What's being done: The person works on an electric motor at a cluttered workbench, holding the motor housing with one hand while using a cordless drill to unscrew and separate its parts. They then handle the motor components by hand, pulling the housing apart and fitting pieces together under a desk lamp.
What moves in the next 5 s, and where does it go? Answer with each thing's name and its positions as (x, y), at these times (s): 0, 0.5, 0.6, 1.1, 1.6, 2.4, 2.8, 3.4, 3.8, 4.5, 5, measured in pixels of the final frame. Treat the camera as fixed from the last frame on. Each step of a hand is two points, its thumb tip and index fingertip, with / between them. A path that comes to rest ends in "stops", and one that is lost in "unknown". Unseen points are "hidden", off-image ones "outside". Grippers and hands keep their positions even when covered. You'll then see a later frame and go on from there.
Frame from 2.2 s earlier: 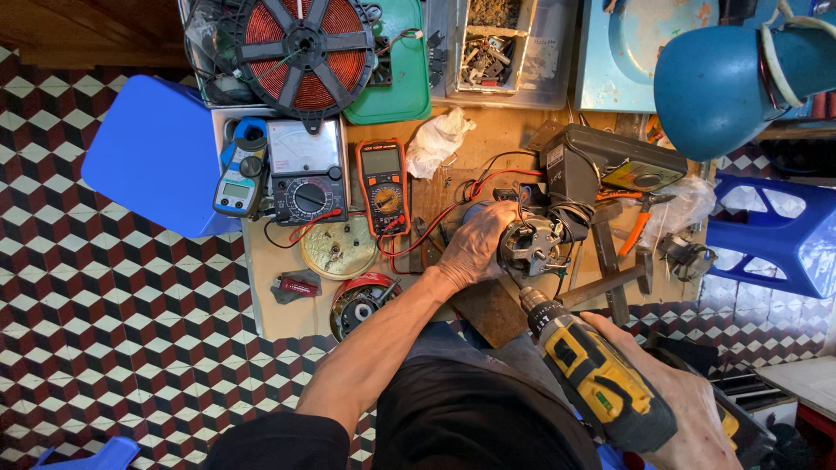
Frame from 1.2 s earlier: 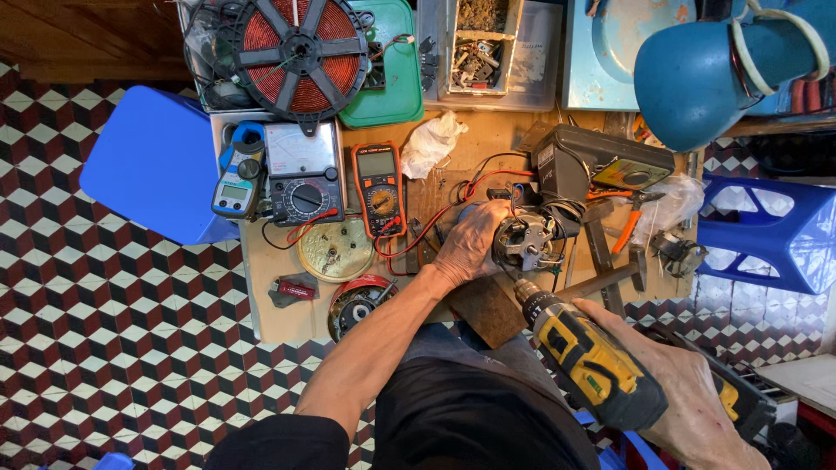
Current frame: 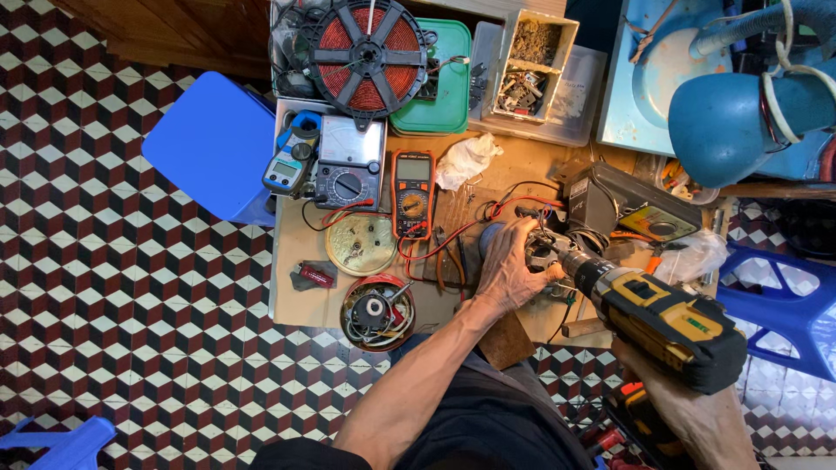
yellow and black cordless drill: (657, 320) (652, 318) (651, 320) (637, 307) (649, 308) (700, 307) (634, 382) (644, 372) (632, 366) stops
metal electric motor with shaft: (546, 249) (545, 249) (544, 249) (546, 255) (547, 258) (539, 252) (518, 243) stops
left hand: (566, 274)/(533, 219) (565, 275)/(532, 219) (565, 278)/(532, 220) (564, 287)/(532, 223) (566, 289)/(534, 228) (558, 281)/(525, 222) (538, 265)/(512, 216) stops
right hand: (617, 345)/(622, 327) (615, 345)/(620, 326) (616, 347)/(620, 331) (635, 351)/(635, 292) (637, 347)/(641, 274) (662, 346)/(650, 314) (596, 405)/(599, 381) (592, 389)/(600, 364) (588, 392)/(592, 374) (599, 400)/(595, 380) (594, 397)/(591, 373)

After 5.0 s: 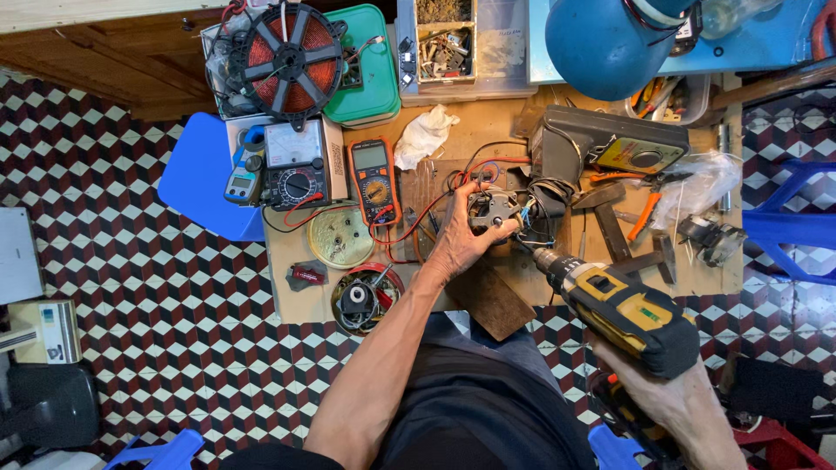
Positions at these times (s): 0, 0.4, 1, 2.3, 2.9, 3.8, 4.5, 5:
yellow and black cordless drill: (623, 313) (609, 283) (603, 301) (782, 317) (681, 218) (669, 222) stops
metal electric motor with shaft: (494, 213) (501, 218) (503, 219) (477, 211) (463, 221) (543, 200) (519, 173) (486, 204)
left hand: (512, 229)/(478, 182) (518, 237)/(483, 187) (521, 238)/(482, 188) (497, 229)/(462, 176) (425, 219)/(426, 225) (496, 225)/(456, 193) (519, 249)/(513, 246) (496, 272)/(493, 273)
right hand: (594, 352)/(587, 328) (616, 324)/(594, 245) (614, 350)/(601, 255) (729, 298)/(738, 285) (641, 223)/(642, 220) (545, 241)/(540, 164) (534, 175)/(506, 138) (492, 214)/(469, 182)

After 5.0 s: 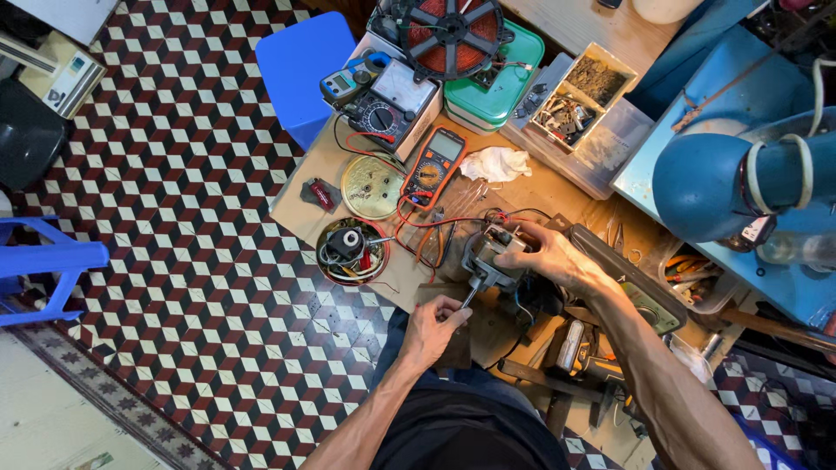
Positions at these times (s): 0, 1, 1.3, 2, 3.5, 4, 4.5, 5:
metal electric motor with shaft: (499, 255) (491, 247) (487, 246) (499, 255) (479, 266) (492, 262) stops
left hand: (467, 310)/(463, 310) (469, 303)/(476, 300) (464, 301)/(456, 307) (495, 233)/(485, 230) (488, 247)/(483, 243) (512, 253)/(490, 234) (506, 258)/(484, 240) (508, 252)/(491, 253)
right hand: (503, 261)/(502, 225) (547, 346)/(545, 335) (497, 349)/(499, 339) (471, 302)/(464, 290) (451, 300)/(441, 299) (474, 313)/(465, 308) (489, 344)/(461, 347) (484, 337)/(457, 338)

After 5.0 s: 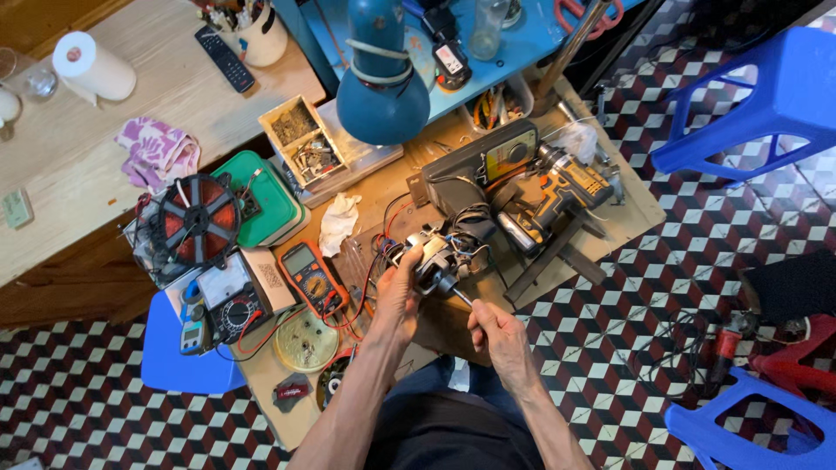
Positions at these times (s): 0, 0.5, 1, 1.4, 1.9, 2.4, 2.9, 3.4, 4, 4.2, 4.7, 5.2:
metal electric motor with shaft: (428, 260) (405, 266) (408, 270) (429, 271) (414, 290) (414, 284) (419, 295) (419, 280) (425, 272) (426, 271) (423, 265) (426, 259)
black fan base with yellow control panel: (475, 170) (475, 170) (478, 170) (476, 173) (404, 182) stops
red-handled long-nose pliers: hidden hidden hidden hidden (472, 169) (472, 169) (472, 169) (482, 167) (524, 303) (517, 322) (507, 341) (522, 308)
left hand: (417, 246)/(416, 258) (395, 248)/(403, 249) (403, 265)/(399, 260) (428, 265)/(423, 266) (404, 286)/(411, 283) (399, 275)/(411, 272) (405, 290)/(411, 288) (416, 282)/(420, 276) (426, 268)/(424, 260) (424, 265)/(423, 259) (421, 256)/(423, 257) (423, 252)/(429, 254)
right hand: (478, 303)/(471, 327) (502, 299)/(481, 306) (484, 206)/(477, 217) (476, 215)/(470, 220) (432, 222)/(422, 221) (422, 218)/(424, 227) (476, 187)/(487, 167) (478, 166)/(489, 182) (523, 325)/(519, 319) (518, 335)/(512, 350) (501, 320)/(506, 320) (511, 325)/(517, 335)

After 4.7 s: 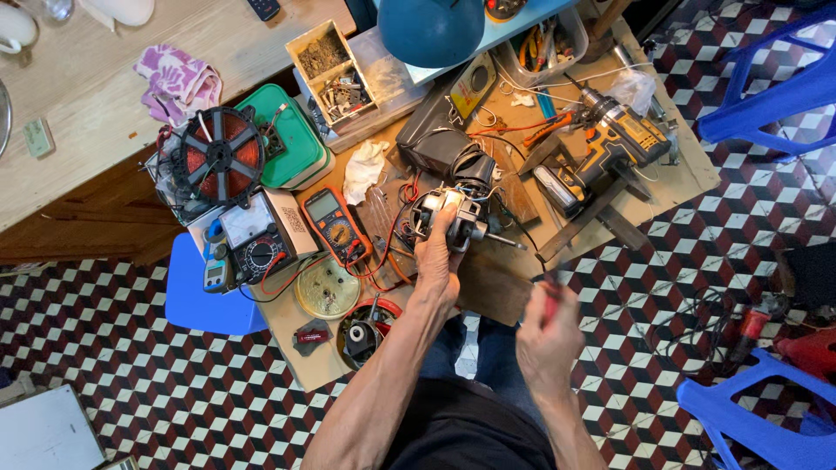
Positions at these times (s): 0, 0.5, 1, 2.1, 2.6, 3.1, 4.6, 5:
metal electric motor with shaft: (451, 219) (455, 213) (454, 218) (456, 213) (473, 197) (467, 206) stops
red-handled long-nose pliers: (549, 295) (560, 266) (512, 151) stops
left hand: (450, 210)/(451, 211) (453, 204)/(458, 208) (445, 209)/(455, 212) (445, 211)/(455, 212) (446, 202)/(464, 199) (444, 210)/(456, 206) stops
right hand: (533, 278)/(538, 279) (539, 286)/(545, 297) (529, 225)/(523, 242) (528, 231)/(520, 253) (545, 215)/(538, 237) (533, 226)/(526, 248) (547, 232)/(537, 247) (548, 233)/(538, 245)

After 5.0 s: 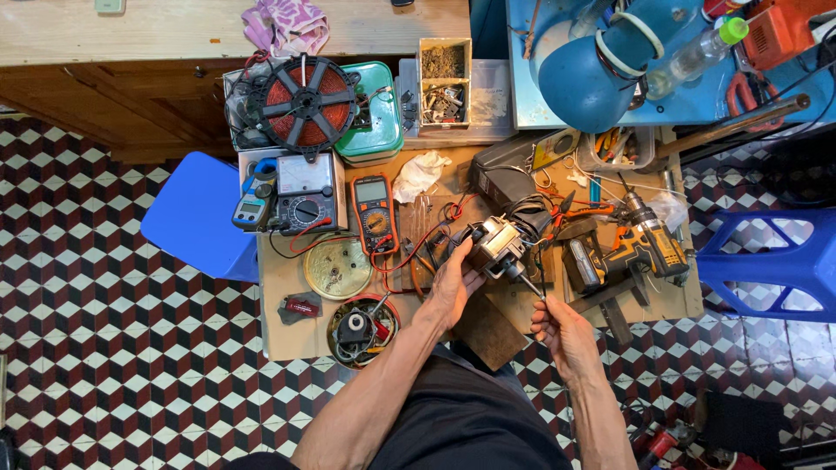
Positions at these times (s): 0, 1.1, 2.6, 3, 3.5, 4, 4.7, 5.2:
yellow and black cordless drill: (640, 247) (640, 247) (627, 255) (649, 260) (719, 288) (707, 246) (627, 209) (626, 204)
metal electric motor with shaft: (496, 247) (485, 246) (469, 257) (483, 224) (477, 219) (470, 243) (487, 244) (488, 243)
left hand: (466, 242)/(481, 244) (460, 239)/(476, 244) (468, 250)/(461, 248) (499, 231)/(453, 213) (488, 247)/(456, 199) (471, 270)/(451, 224) (513, 262)/(451, 224) (514, 261)/(453, 224)
right hand: (553, 299)/(538, 306) (542, 299)/(530, 311) (585, 252)/(590, 265) (617, 251)/(614, 252) (677, 305)/(679, 305) (662, 290)/(656, 259) (607, 238)/(598, 210) (614, 242)/(606, 220)

